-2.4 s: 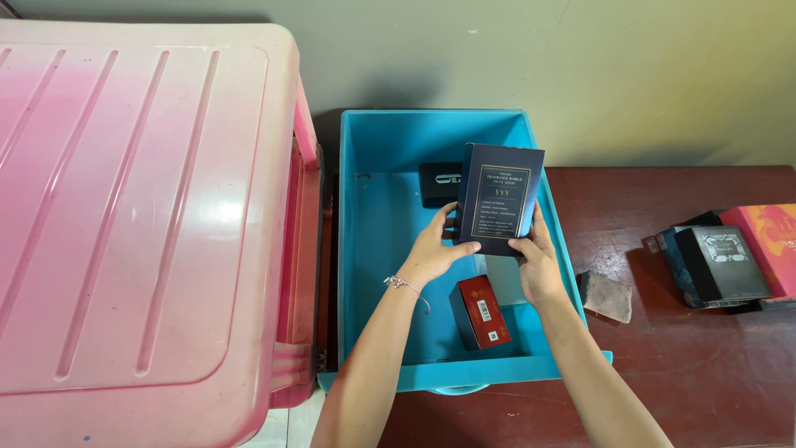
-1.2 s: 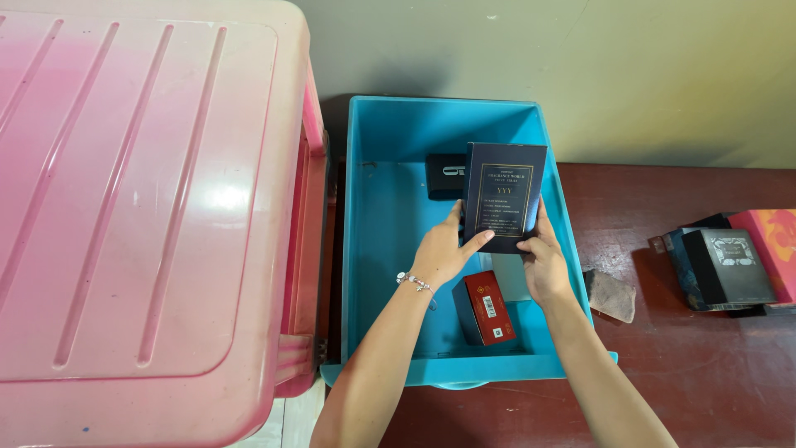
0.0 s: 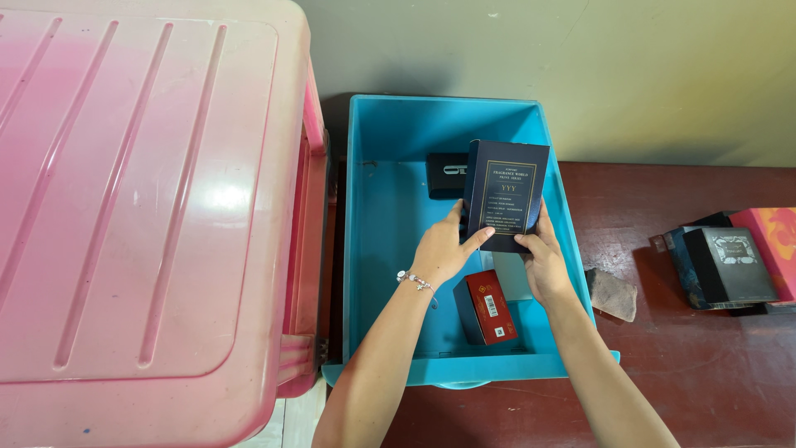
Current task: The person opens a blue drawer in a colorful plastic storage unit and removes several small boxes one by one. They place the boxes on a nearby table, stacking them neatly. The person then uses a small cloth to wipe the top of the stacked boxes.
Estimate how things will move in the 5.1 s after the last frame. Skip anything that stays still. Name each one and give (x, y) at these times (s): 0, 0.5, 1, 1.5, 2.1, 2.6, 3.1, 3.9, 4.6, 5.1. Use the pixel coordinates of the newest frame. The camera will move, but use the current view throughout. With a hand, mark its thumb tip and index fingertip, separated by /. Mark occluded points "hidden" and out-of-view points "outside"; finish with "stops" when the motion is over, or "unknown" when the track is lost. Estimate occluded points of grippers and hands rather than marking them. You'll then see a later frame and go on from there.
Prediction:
left hand: (494, 232)/(459, 202) (495, 230)/(460, 202) (495, 230)/(458, 202) (494, 230)/(459, 203) (492, 230)/(459, 203) (493, 230)/(460, 204) (491, 229)/(462, 202) (480, 230)/(453, 205) (478, 215)/(455, 210) (477, 216)/(456, 211)
right hand: (520, 237)/(534, 194) (518, 239)/(531, 194) (517, 238)/(533, 195) (515, 238)/(531, 195) (513, 238)/(530, 197) (518, 236)/(536, 203) (526, 215)/(531, 200) (516, 211)/(531, 191) stops

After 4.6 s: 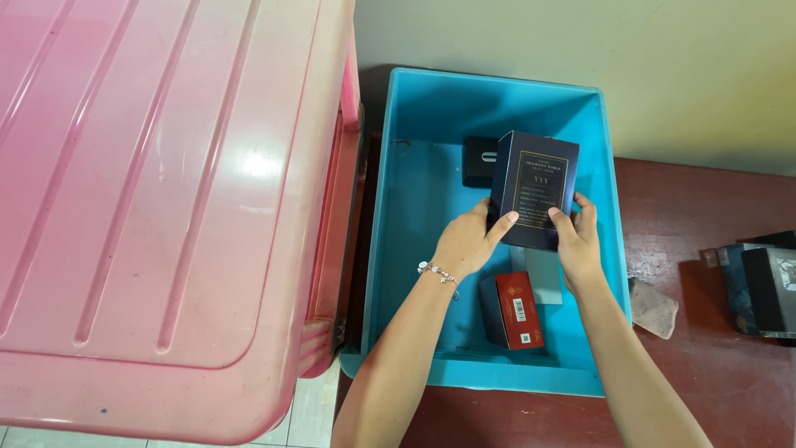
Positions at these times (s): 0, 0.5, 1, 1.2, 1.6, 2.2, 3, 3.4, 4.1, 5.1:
navy blue box with gold lettering: (536, 190) (537, 190) (541, 187) (612, 185) outside (690, 279) (705, 285) (717, 288) stops
red Versace box: (512, 310) (512, 310) (512, 310) (512, 310) (512, 310) (512, 310) (512, 310) (512, 310) (514, 310) (510, 198)
black box with ornate silver label: (774, 290) (774, 290) (774, 290) (774, 290) (774, 290) (743, 279) (767, 286) (782, 296) stops
left hand: (517, 214)/(491, 205) (517, 214)/(492, 206) (520, 215)/(491, 197) (595, 229)/(552, 199) outside/(745, 263) (684, 298)/(649, 284) (718, 320)/(679, 285) (775, 325)/(746, 265) (493, 245)/(492, 227) (520, 223)/(483, 197)
right hand: (554, 210)/(568, 194) (556, 209)/(569, 194) (564, 208)/(580, 194) (649, 222)/(654, 202) outside (764, 324)/(788, 295) (771, 315)/outside (753, 274)/(773, 247) (496, 298)/(507, 243) (513, 265)/(522, 238)

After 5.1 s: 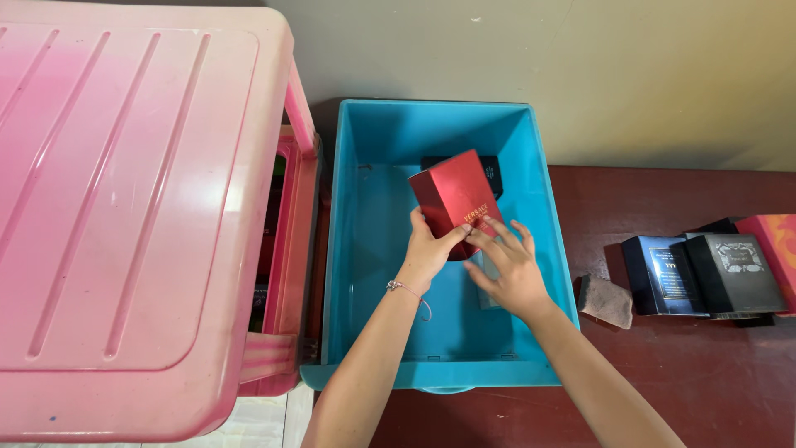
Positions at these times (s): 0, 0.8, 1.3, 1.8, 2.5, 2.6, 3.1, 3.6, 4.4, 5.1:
red Versace box: (455, 203) (493, 193) (501, 195) (612, 180) (701, 249) (698, 258) (677, 268) (657, 265) (648, 270) (648, 270)
black box with ornate silver label: (734, 273) (734, 273) (734, 273) (734, 273) (734, 273) (741, 260) (728, 258) (721, 261) (697, 260) (713, 260)
left hand: (467, 225)/(437, 206) (488, 239)/(438, 174) (499, 257)/(455, 176) (606, 254)/(566, 168) (715, 290)/(668, 235) (699, 294)/(655, 242) (674, 298)/(637, 253) (674, 300)/(640, 255) (683, 261)/(639, 255) (702, 256)/(643, 252)
right hand: (467, 264)/(469, 238) (531, 215)/(520, 200) (534, 218)/(519, 197) (651, 214)/(629, 184) (758, 274)/(747, 262) (734, 284)/(744, 258) (718, 294)/(749, 259) (724, 294)/(737, 270) (727, 281)/(724, 255) (753, 266)/(763, 248)

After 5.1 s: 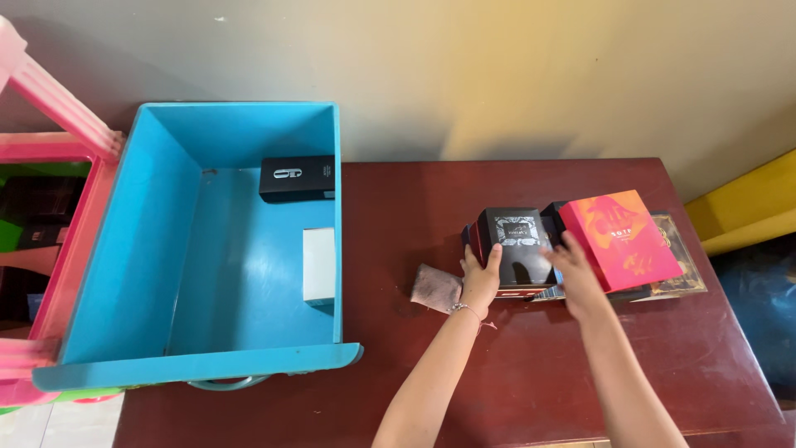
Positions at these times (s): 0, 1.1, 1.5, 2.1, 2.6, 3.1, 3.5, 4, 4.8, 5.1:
black 9pm box: (297, 178) (297, 178) (297, 178) (300, 180) (291, 179) (271, 184) (273, 167) (281, 178) stops
black box with ornate silver label: (519, 246) (503, 253) stops
left hand: (499, 243)/(468, 243) (273, 197)/(275, 179) (278, 190)/(271, 178) (280, 193)/(254, 188) (273, 187)/(256, 179) (212, 148)/(188, 134) (226, 179)/(223, 146) (232, 195)/(229, 149) (238, 188)/(235, 157) (233, 181)/(234, 159)
right hand: (545, 250)/(567, 233) (287, 217)/(299, 182) (304, 225)/(332, 197) (293, 253)/(307, 214) (289, 225)/(312, 189) (284, 184)/(299, 179) (279, 183)/(291, 175) (285, 196)/(301, 173) stops

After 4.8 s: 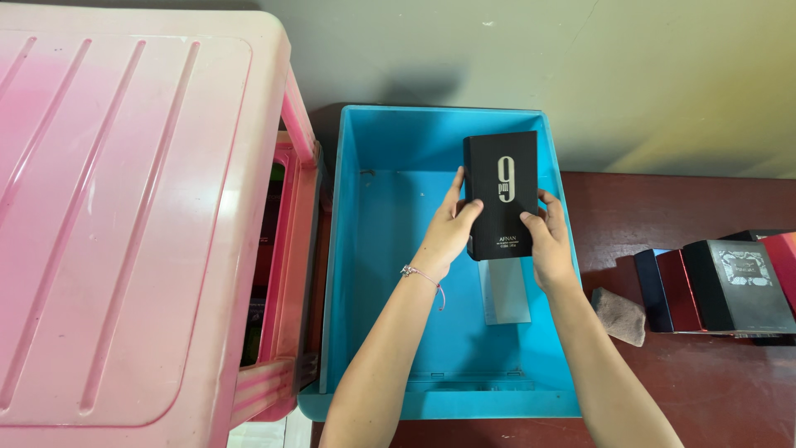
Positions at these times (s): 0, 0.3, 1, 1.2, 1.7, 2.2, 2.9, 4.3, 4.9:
black 9pm box: (501, 195) (496, 197) (503, 195) (520, 190) (607, 208) (787, 245) (789, 289) (760, 286) (754, 284)
left hand: (479, 206)/(459, 169) (475, 199)/(456, 171) (481, 202)/(467, 165) (494, 200)/(479, 156) (588, 218)/(555, 174) (788, 285)/(736, 222) (774, 335)/(774, 291) (780, 337)/(787, 293) (779, 334)/(785, 290)
right hand: (525, 214)/(530, 189) (521, 215)/(526, 191) (531, 209)/(531, 190) (548, 206)/(546, 185) (643, 235)/(635, 206) outside outside (790, 312)/(787, 298) (783, 311)/(786, 295)

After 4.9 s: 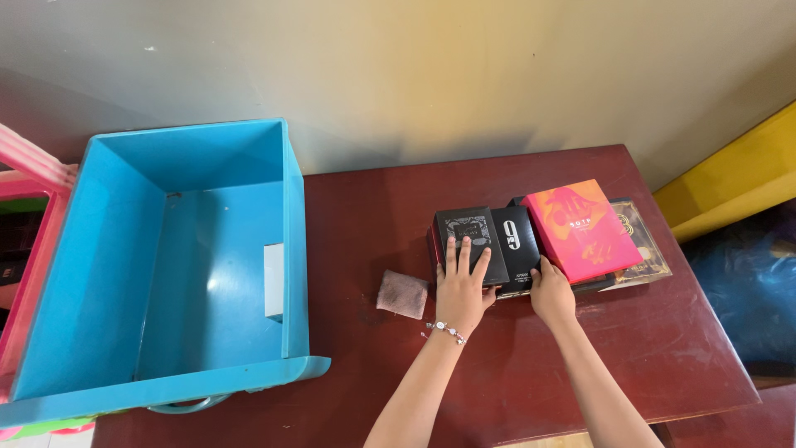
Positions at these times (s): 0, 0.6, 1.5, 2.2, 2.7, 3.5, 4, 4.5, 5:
white box: (274, 281) (274, 281) (274, 281) (267, 280) (286, 281) (258, 258) (216, 204) (187, 204) (137, 208)
left hand: (495, 289)/(488, 249) (492, 287)/(484, 248) (396, 242)/(390, 210) (257, 258)/(265, 244) (270, 263)/(276, 246) (249, 242)/(248, 228) (191, 215)/(181, 218) (136, 209)/(157, 201) (122, 223)/(142, 192)
right hand: (535, 270)/(543, 256) (530, 270)/(543, 255) (413, 237)/(419, 202) (261, 300)/(267, 243) (282, 278)/(287, 232) (267, 258)/(267, 217) (214, 221)/(249, 192) (221, 207)/(251, 194) (172, 300)/(162, 227)

